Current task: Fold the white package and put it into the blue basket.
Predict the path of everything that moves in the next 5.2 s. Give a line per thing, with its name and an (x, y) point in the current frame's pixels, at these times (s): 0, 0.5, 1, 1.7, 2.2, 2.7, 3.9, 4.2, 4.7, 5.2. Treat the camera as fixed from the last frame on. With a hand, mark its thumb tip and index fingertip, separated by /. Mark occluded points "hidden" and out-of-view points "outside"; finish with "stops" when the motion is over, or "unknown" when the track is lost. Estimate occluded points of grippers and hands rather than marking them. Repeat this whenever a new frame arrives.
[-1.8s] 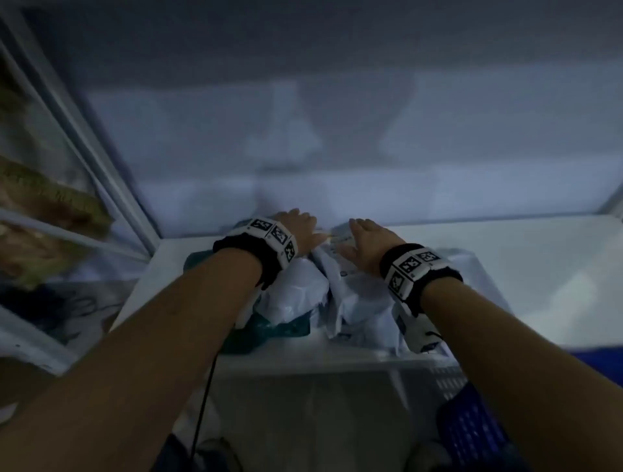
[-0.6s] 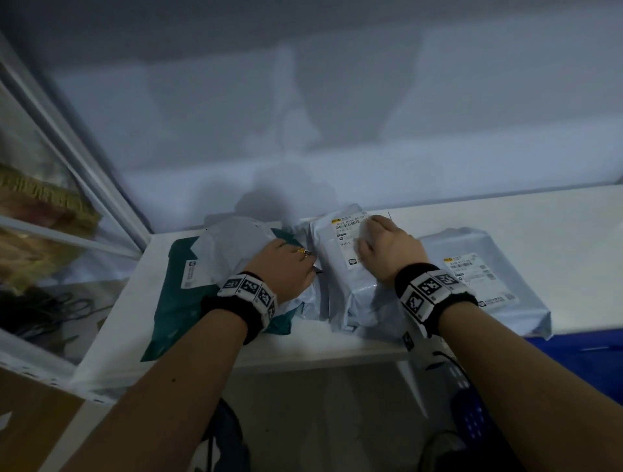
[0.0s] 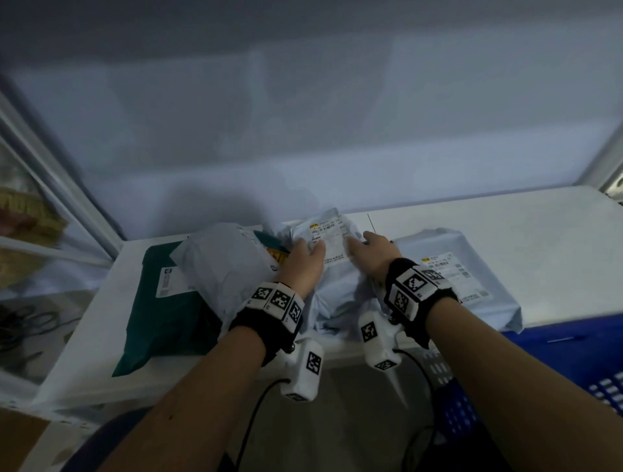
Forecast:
white box-shaped package with shipping label: (334, 261) (335, 255) (340, 230) (355, 231) (356, 231) (358, 250) (359, 256) (364, 261) (373, 260) (373, 261)
left hand: (321, 241)/(315, 248) (323, 240)/(333, 242) (327, 225)/(329, 208) (320, 206)/(314, 213) (333, 257)/(319, 235) (329, 237)/(325, 239) (349, 241)/(339, 225) (343, 245)/(336, 226) (339, 235)/(321, 216) (339, 234)/(347, 242)
right hand: (347, 239)/(358, 246) (343, 243)/(352, 248) (352, 216)/(378, 211) (389, 209)/(380, 220) (390, 218)/(385, 234) (391, 246)/(398, 265) (362, 240)/(369, 220) (385, 234)/(396, 220) (412, 240)/(410, 249) (412, 228)/(398, 256)

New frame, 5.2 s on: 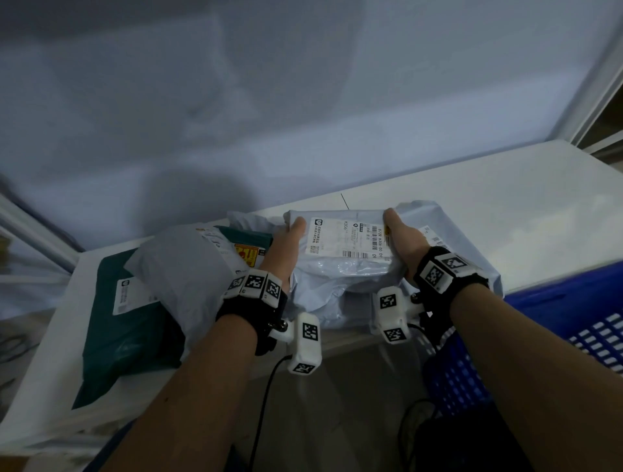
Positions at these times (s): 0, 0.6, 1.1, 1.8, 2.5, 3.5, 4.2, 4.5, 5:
white box-shaped package with shipping label: (344, 248) (333, 231) (322, 243) (337, 246) (331, 234) (326, 218) (317, 227) (312, 218) (324, 204)
left hand: (306, 222)/(316, 229) (296, 205)/(308, 213) (324, 211)/(313, 194) (336, 222)/(312, 194) (310, 207)/(291, 183) (279, 178)/(280, 184) (303, 193)/(302, 189) (284, 194)/(291, 205) (258, 163)/(274, 162)
right hand: (383, 207)/(372, 238) (371, 182)/(358, 220) (307, 192)/(299, 181) (337, 201)/(338, 195) (384, 199)/(379, 222) (359, 166)/(359, 198) (299, 196)/(324, 175) (311, 182)/(327, 169) (367, 146)/(368, 175)

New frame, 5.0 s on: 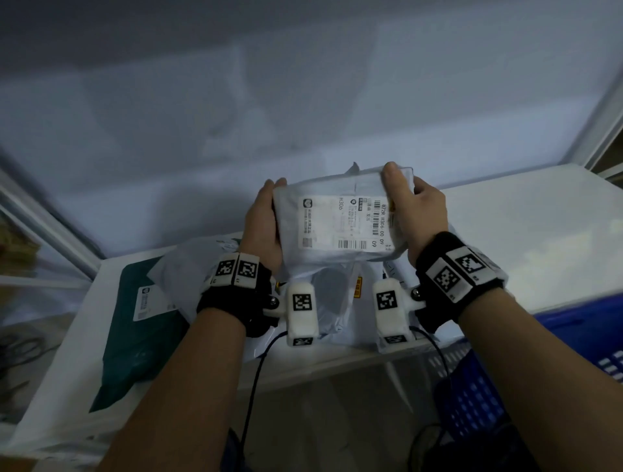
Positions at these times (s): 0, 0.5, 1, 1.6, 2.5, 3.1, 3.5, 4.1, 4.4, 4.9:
white box-shaped package with shipping label: (341, 220) (348, 218) (344, 217) (342, 225) (346, 233) (346, 232) (341, 222) (354, 206) (360, 212) (340, 234)
left hand: (279, 180)/(294, 180) (296, 191)/(311, 202) (286, 187)/(315, 203) (285, 189)/(301, 215) (314, 208)/(323, 221) (309, 197)/(312, 209) (296, 191)/(305, 203) (313, 193)/(322, 199) (321, 210)/(335, 220) (335, 201)/(326, 180)
right hand: (384, 167)/(384, 194) (403, 174)/(390, 211) (403, 175)/(379, 215) (402, 187)/(375, 226) (395, 173)/(379, 214) (392, 165)/(376, 190) (390, 175)/(370, 204) (404, 164)/(400, 184) (403, 151)/(404, 177) (355, 167)/(357, 173)

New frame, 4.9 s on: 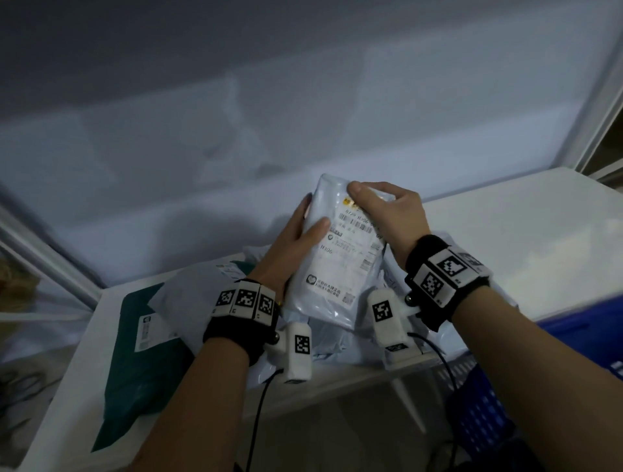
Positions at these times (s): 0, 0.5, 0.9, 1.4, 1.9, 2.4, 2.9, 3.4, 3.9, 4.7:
white box-shaped package with shipping label: (339, 253) (337, 246) (327, 235) (305, 219) (296, 212) (313, 207) (319, 214) (336, 221) (338, 255) (330, 238)
left hand: (332, 222)/(321, 201) (331, 221)/(325, 197) (313, 209)/(307, 195) (289, 198)/(278, 188) (274, 196)/(262, 186) (301, 204)/(286, 198) (329, 224)/(314, 208) (245, 203)/(249, 215) (296, 237)/(295, 221) (288, 227)/(291, 223)
right hand: (348, 187)/(352, 193) (355, 168)/(349, 186) (340, 181)/(329, 197) (333, 206)/(322, 217) (336, 208)/(319, 222) (351, 201)/(360, 205) (366, 190)/(350, 203) (386, 180)/(367, 203) (371, 206)/(353, 233) (379, 201)/(366, 213)

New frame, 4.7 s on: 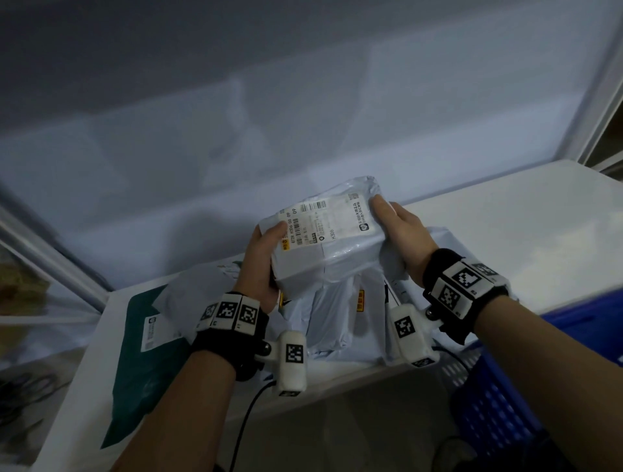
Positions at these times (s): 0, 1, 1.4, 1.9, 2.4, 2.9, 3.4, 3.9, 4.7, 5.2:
white box-shaped package with shipping label: (328, 236) (314, 224) (318, 226) (324, 230) (325, 252) (321, 255) (321, 255) (314, 244) (334, 242) (328, 247)
left hand: (286, 227)/(289, 222) (267, 223)/(271, 219) (275, 224)/(275, 219) (287, 227)/(287, 219) (282, 240)/(289, 238) (281, 240)/(286, 234) (279, 232)/(284, 229) (269, 227)/(271, 229) (285, 228)/(299, 227) (280, 230)/(291, 232)
right hand: (375, 198)/(363, 210) (369, 241)/(361, 235) (375, 243)/(366, 245) (386, 199)/(361, 220) (358, 229)/(353, 232) (356, 223)/(386, 191) (358, 214)/(365, 229) (352, 207)/(347, 228) (426, 197)/(387, 222) (385, 206)/(381, 222)

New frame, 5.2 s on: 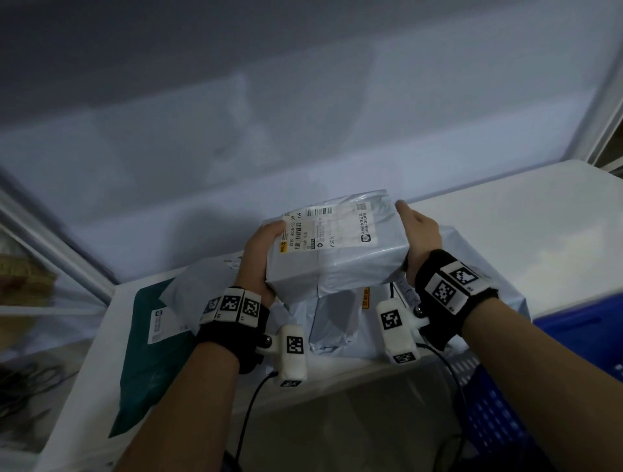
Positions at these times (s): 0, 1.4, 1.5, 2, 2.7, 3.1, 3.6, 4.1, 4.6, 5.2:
white box-shaped package with shipping label: (335, 243) (340, 257) (341, 258) (340, 261) (375, 249) (443, 214) (573, 198) outside outside outside
left hand: (287, 225)/(297, 228) (299, 237)/(303, 223) (300, 238)/(305, 231) (302, 238)/(310, 235) (336, 214)/(329, 201) (388, 190)/(400, 192) (520, 154)/(534, 164) outside outside outside
right hand: (392, 202)/(388, 219) (377, 198)/(375, 227) (379, 202)/(373, 235) (376, 212)/(369, 244) (434, 207)/(416, 242) (535, 187)/(497, 219) outside outside outside outside

